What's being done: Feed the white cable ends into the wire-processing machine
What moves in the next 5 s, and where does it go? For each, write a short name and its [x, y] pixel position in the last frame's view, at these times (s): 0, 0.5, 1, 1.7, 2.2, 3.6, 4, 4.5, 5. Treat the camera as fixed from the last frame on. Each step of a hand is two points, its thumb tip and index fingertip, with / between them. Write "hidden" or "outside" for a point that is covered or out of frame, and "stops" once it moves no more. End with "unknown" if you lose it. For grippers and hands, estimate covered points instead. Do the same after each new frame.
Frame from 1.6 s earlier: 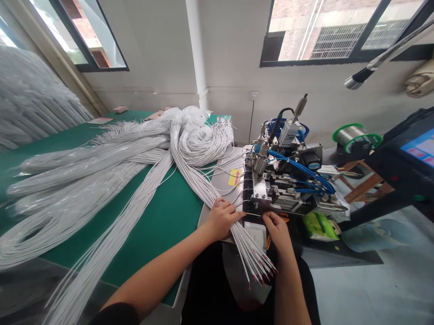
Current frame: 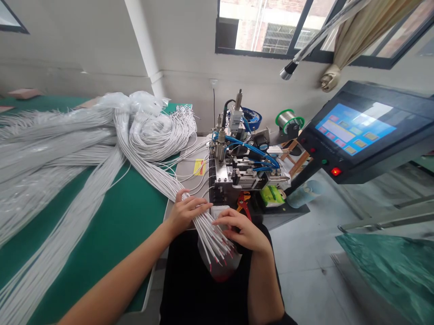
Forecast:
single white cable: hidden hidden hidden hidden [215, 200] [218, 198] [217, 199] [209, 190] hidden
right hand: [222, 232]/[212, 226] [221, 236]/[211, 226] [220, 230]/[211, 226] [216, 223]/[205, 222] [227, 197]/[224, 196] [228, 197]/[228, 202] [228, 198]/[228, 204] [235, 201]/[234, 209] [230, 207]/[225, 205]

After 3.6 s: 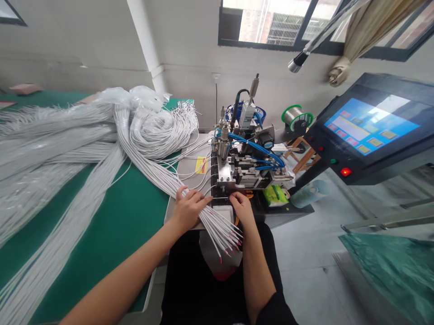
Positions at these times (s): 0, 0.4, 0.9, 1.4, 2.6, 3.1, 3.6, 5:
single white cable: [220, 198] [220, 198] [211, 189] hidden hidden hidden hidden hidden
single white cable: hidden hidden hidden [222, 210] [220, 199] [220, 198] [220, 198] hidden
left hand: [201, 203]/[212, 199] [202, 204]/[212, 199] [204, 206]/[211, 203] [207, 211]/[215, 203] [205, 204]/[212, 199] [202, 202]/[211, 200] [201, 203]/[210, 199] [201, 206]/[207, 203]
right hand: [231, 196]/[231, 202] [230, 197]/[231, 203] [238, 201]/[237, 209] [233, 208]/[228, 205] [231, 199]/[229, 201] [232, 196]/[231, 201] [230, 197]/[232, 203] [270, 197]/[277, 191]

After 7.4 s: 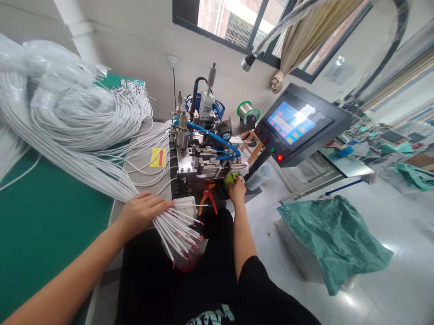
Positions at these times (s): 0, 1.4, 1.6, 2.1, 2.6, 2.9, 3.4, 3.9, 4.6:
bundle of white cables with red tips: [120, 189] [122, 187] [122, 186] [122, 187] [123, 185] [121, 184] [117, 184] [118, 184] [114, 182]
single white cable: [190, 206] [188, 202] [187, 203] [185, 199] [184, 197] [182, 195] [183, 190] [181, 189] [179, 190]
left hand: [165, 209]/[174, 204] [166, 208]/[172, 203] [167, 208]/[174, 203] [167, 208]/[168, 207] [168, 204]/[164, 205] [168, 204]/[164, 204] [166, 204]/[171, 193] [165, 200]/[171, 193] [163, 199]/[169, 194]
right hand: [230, 184]/[235, 176] [202, 206]/[200, 202] [197, 205]/[197, 203] [202, 194]/[198, 193] [202, 193]/[197, 192] [201, 192]/[195, 190] [196, 190]/[194, 191] [193, 187]/[193, 193] [200, 190]/[199, 197]

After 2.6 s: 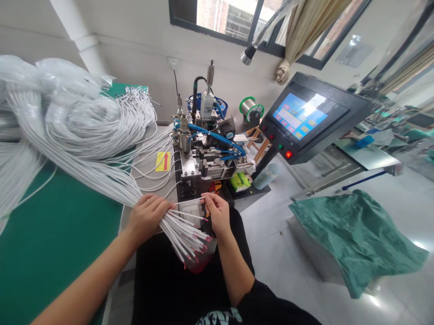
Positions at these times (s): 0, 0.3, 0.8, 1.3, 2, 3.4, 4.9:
single white cable: [189, 201] [187, 199] [187, 194] [186, 192] [184, 194] hidden hidden
single white cable: hidden hidden hidden hidden hidden [192, 203] [186, 192]
left hand: [174, 209]/[170, 210] [174, 208]/[169, 209] [172, 208]/[177, 197] [171, 205]/[176, 197] [168, 203]/[175, 198] [170, 213]/[179, 204] [170, 204]/[178, 197]
right hand: [207, 196]/[202, 195] [205, 195]/[200, 193] [201, 193]/[200, 194] [198, 190]/[199, 195] [205, 193]/[205, 200] [206, 202]/[206, 204] [199, 190]/[199, 195]

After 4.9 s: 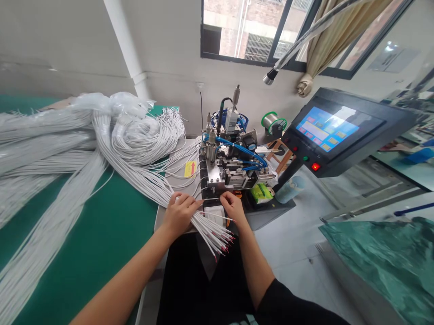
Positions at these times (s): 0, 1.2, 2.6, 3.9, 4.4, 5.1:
single white cable: [215, 216] [218, 215] [210, 199] [204, 194] hidden hidden
right hand: [222, 198]/[222, 202] [234, 220]/[233, 226] [222, 197]/[222, 201] unknown

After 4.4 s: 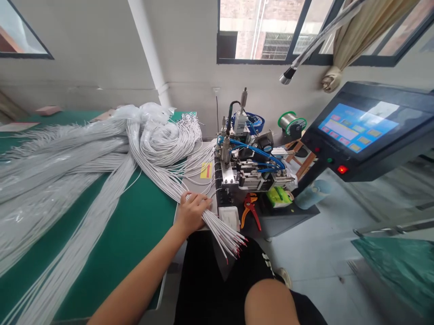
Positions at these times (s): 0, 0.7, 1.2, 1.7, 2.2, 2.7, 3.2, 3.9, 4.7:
single white cable: hidden hidden hidden [230, 215] [229, 208] [225, 207] [223, 200] [224, 201] hidden
left hand: [211, 208]/[212, 202] [209, 209]/[216, 202] [211, 210]/[216, 204] [210, 210]/[218, 204] [211, 211]/[214, 211] [211, 212]/[208, 214] [209, 208]/[214, 203] [211, 212]/[214, 204] [208, 206]/[210, 202]

